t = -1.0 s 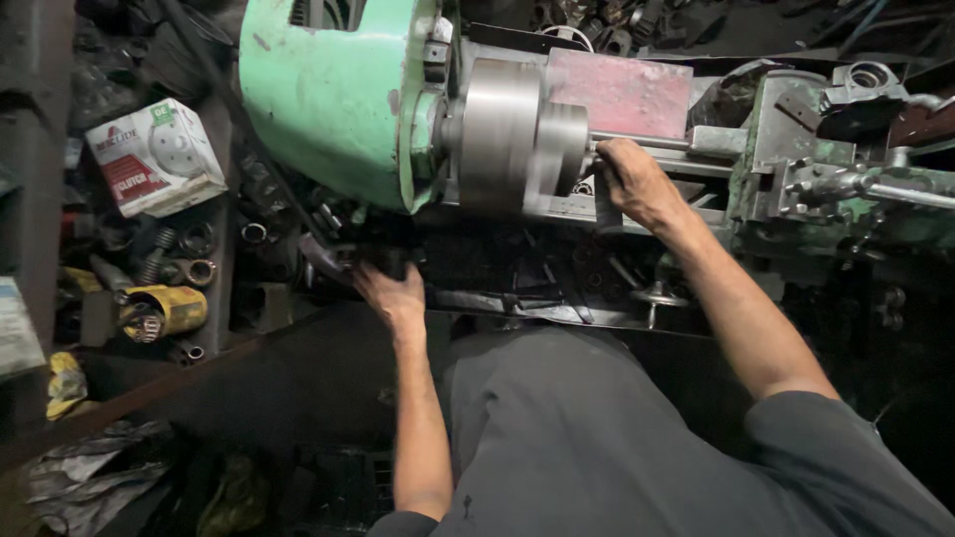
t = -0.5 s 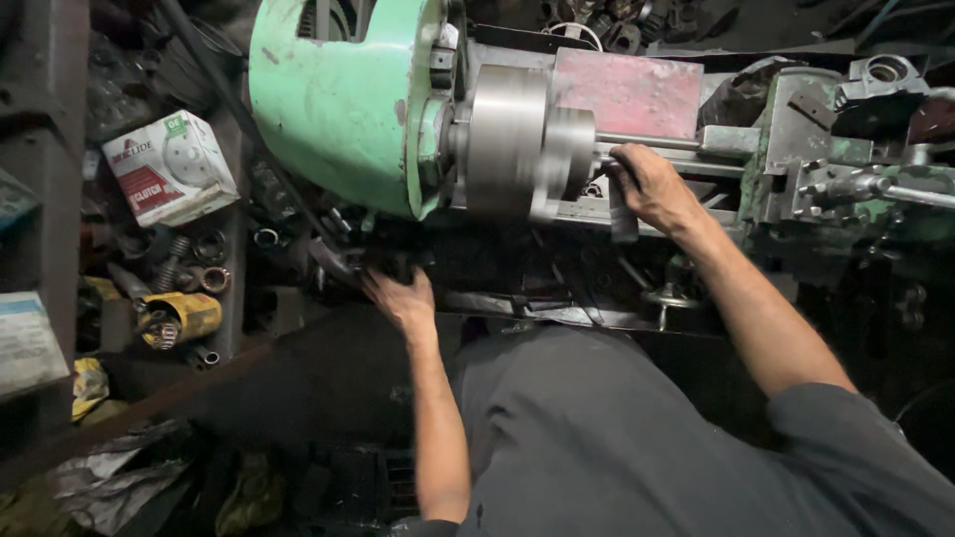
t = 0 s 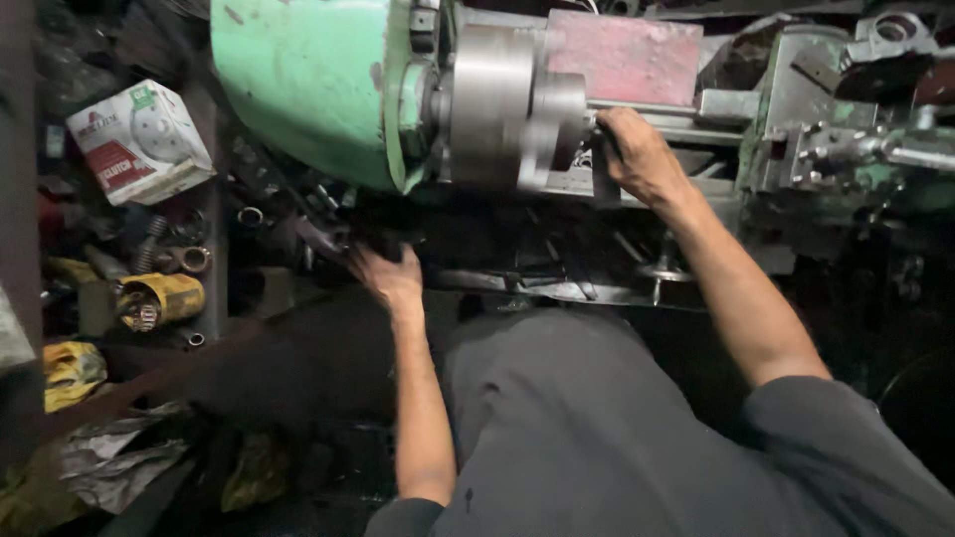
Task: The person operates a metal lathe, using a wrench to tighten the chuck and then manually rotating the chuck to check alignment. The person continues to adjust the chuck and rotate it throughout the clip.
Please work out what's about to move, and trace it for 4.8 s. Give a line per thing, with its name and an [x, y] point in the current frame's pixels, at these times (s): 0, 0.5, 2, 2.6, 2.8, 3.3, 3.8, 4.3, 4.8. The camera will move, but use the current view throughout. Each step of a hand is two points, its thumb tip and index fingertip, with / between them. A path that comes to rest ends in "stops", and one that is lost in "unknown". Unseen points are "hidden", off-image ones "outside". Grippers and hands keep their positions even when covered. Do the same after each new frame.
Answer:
round steel lathe chuck: [497, 107] [497, 107] [497, 107] [497, 107] [496, 103] [505, 112] [492, 90] [493, 81] [492, 73]
slim metal wrench: hidden hidden hidden hidden [547, 263] [625, 183] [605, 92] [544, 180] [550, 152]
left hand: [406, 243]/[356, 236] [418, 251]/[361, 244] [342, 259]/[324, 247] [439, 225]/[445, 218] [467, 155]/[463, 111] [475, 33]/[474, 24] [466, 140]/[461, 133] [545, 189]/[556, 164] [543, 149]/[564, 127]
right hand: [607, 143]/[599, 117] [624, 140]/[620, 124] [474, 273]/[475, 241] [519, 274]/[509, 259] [544, 261]/[543, 261] [617, 191]/[612, 200] [595, 111]/[600, 86] [552, 203]/[551, 115] [580, 183]/[568, 152]

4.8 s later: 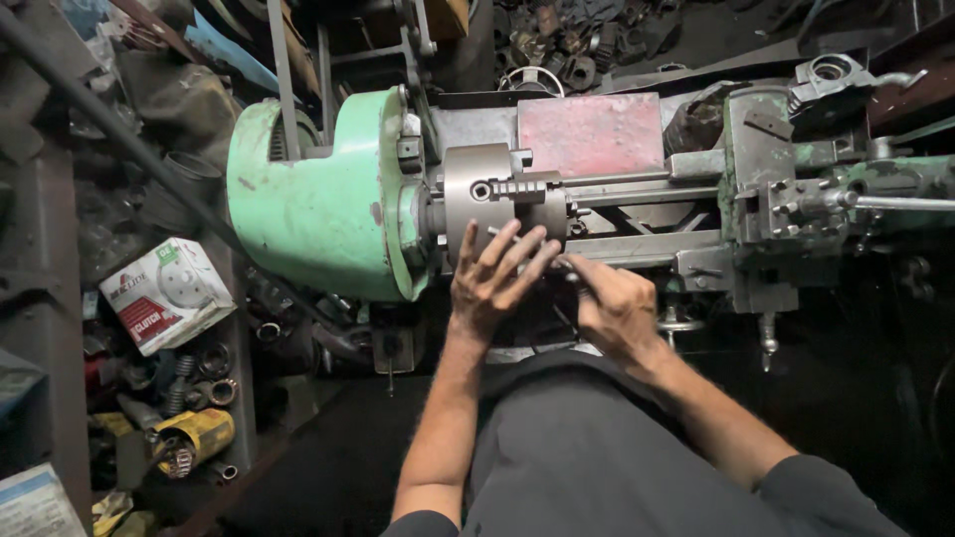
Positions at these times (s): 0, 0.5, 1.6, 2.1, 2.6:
slim metal wrench: [549, 260] [590, 212] [590, 194] [606, 265] [619, 322]
small metal workpiece: [573, 212] hidden hidden [574, 202] [631, 271]
left hand: [542, 257]/[558, 240] [562, 199]/[556, 177] [578, 203]/[557, 178] [581, 180]/[550, 169] [602, 339]/[604, 334]
right hand: [581, 281]/[566, 257] [607, 222]/[607, 191] [618, 156]/[620, 155] [583, 201]/[579, 193] [636, 265]/[638, 265]

